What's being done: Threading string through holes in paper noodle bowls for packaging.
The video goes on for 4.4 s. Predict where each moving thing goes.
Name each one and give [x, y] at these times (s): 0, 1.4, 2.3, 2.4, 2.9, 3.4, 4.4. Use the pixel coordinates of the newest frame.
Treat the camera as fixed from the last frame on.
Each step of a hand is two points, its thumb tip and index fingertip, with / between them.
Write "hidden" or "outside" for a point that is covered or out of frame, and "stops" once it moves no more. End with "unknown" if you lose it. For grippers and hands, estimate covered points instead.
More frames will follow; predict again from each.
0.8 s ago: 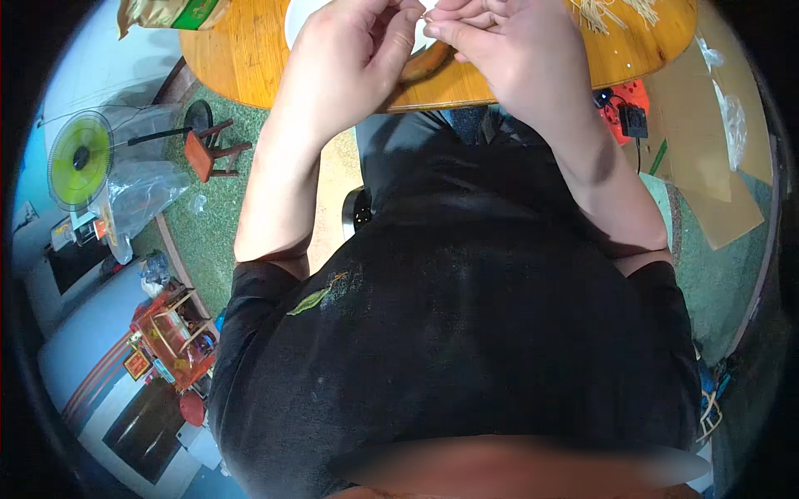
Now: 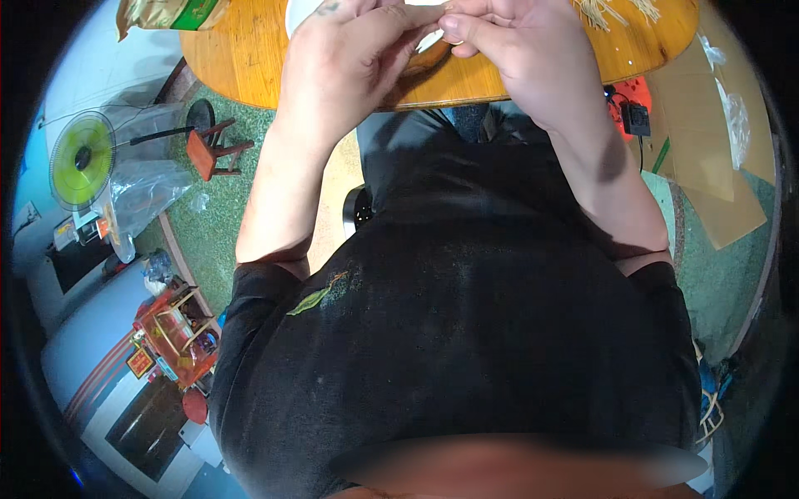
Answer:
orange paper noodle bowl: [368, 19] [393, 17] [393, 18] [402, 19] [396, 29] [406, 42] [395, 44]
piece of beige string: [446, 10] [447, 20] [426, 12] [428, 8] [441, 27] [478, 22] [489, 39]
left hand: [429, 35]/[433, 18] [428, 6]/[427, 16] outside outside outside [476, 13]/[502, 6] [499, 67]/[519, 29]
right hand: [454, 16]/outside [474, 43]/[483, 43] [466, 28]/[469, 23] [461, 17]/[464, 10] [463, 23]/[455, 28] [494, 37]/[484, 39] [499, 52]/[504, 49]

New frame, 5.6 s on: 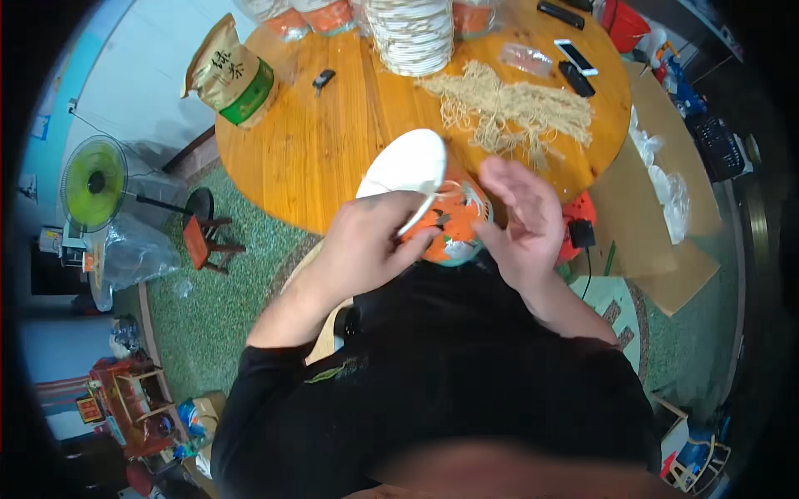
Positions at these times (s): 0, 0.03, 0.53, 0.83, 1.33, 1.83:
orange paper noodle bowl: [427, 202] [430, 193] [449, 93] outside hidden hidden
piece of beige string: [422, 191] [424, 179] [356, 123] hidden hidden hidden
left hand: [439, 243]/[431, 213] [432, 232]/[422, 210] [397, 158]/[383, 149] [384, 169]/[357, 133] [403, 186]/[387, 162] [405, 185]/[390, 164]
right hand: [471, 224]/[500, 177] [473, 230]/[520, 161] [474, 154]/[537, 65] unknown

